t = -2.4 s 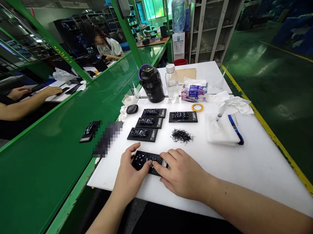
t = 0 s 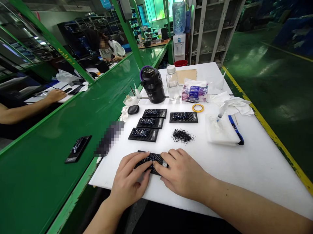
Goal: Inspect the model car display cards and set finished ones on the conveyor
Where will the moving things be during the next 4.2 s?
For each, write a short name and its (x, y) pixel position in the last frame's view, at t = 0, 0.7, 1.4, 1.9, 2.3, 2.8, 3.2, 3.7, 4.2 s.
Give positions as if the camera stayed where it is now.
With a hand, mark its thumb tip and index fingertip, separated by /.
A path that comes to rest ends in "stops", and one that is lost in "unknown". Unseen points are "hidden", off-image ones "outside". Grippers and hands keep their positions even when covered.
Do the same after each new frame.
left hand: (146, 170)/(154, 163) (141, 169)/(145, 148) (146, 160)/(146, 148) (148, 159)/(145, 148) (149, 158)/(145, 148) (150, 158)/(145, 148) (148, 160)/(145, 148) (147, 170)/(154, 164) (147, 170)/(154, 165)

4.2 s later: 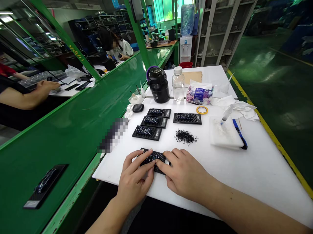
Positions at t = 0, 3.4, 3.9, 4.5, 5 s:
black model car display card: (155, 161) (52, 156) (97, 134) hidden hidden
black model car display card: (46, 186) (46, 186) (141, 157) (210, 137) (214, 145)
clear syringe with blue tip: (227, 115) (234, 117) (251, 99) (262, 103) (265, 125)
left hand: (149, 167)/(156, 163) (70, 157)/(85, 136) unknown
right hand: (169, 173)/(158, 163) (227, 115)/(229, 118) (242, 104)/(238, 107) (261, 101)/(258, 91) (312, 99)/(269, 137)

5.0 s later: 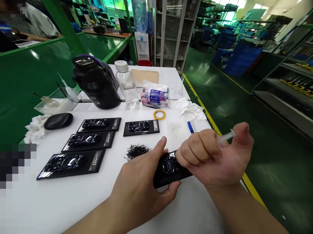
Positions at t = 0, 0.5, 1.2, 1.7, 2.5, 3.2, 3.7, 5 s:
black model car display card: (171, 168) (170, 168) (170, 168) (167, 173) (137, 110) (140, 117) stops
clear syringe with blue tip: (215, 142) (212, 142) (212, 140) (181, 161) (185, 123) stops
tiny thin black plastic part: hidden hidden hidden hidden hidden hidden (151, 150) (109, 153)
left hand: (170, 176)/(167, 138) (170, 175)/(167, 141) (170, 176)/(168, 142) (167, 174)/(172, 146) (141, 117)/(140, 100) (125, 165)/(126, 165) (119, 160)/(118, 164) (105, 153)/(107, 153)
right hand: (251, 115)/(220, 157) (238, 116)/(217, 157) (233, 118)/(216, 155) (199, 152)/(185, 177) (196, 123)/(202, 112) (154, 158)/(150, 165) (158, 152)/(153, 157) (105, 155)/(108, 161)

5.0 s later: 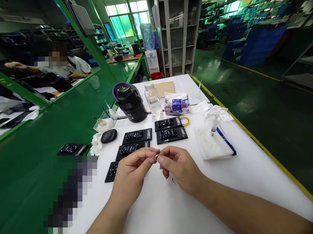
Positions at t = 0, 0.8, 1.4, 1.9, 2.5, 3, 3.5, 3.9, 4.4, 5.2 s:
black model car display card: (116, 171) (116, 171) (116, 171) (116, 171) (122, 173) (117, 182) (94, 226) (103, 218) (105, 216) (106, 216)
tiny thin black plastic part: (157, 156) (157, 160) (157, 162) (158, 164) (82, 226) outside hidden hidden hidden hidden
left hand: (155, 156)/(156, 156) (154, 160)/(153, 166) (156, 160)/(154, 169) (153, 165)/(158, 166) (70, 233)/(79, 222) outside outside (103, 220)/(106, 219) (102, 214)/(98, 200) (105, 208)/(97, 188)
right hand: (156, 158)/(157, 163) (160, 163)/(161, 168) (160, 164)/(162, 170) (158, 165)/(159, 168) (139, 180)/(137, 167) (137, 188)/(133, 166) (126, 228)/(112, 212) (127, 228)/(113, 214) (124, 228)/(108, 216) (125, 231)/(111, 217)

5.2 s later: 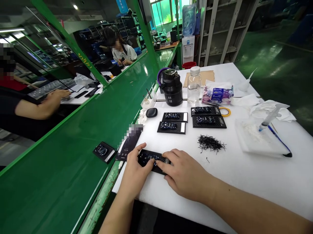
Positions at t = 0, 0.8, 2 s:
left hand: (150, 158)/(144, 144) (151, 159)/(146, 149) (150, 161)/(149, 149)

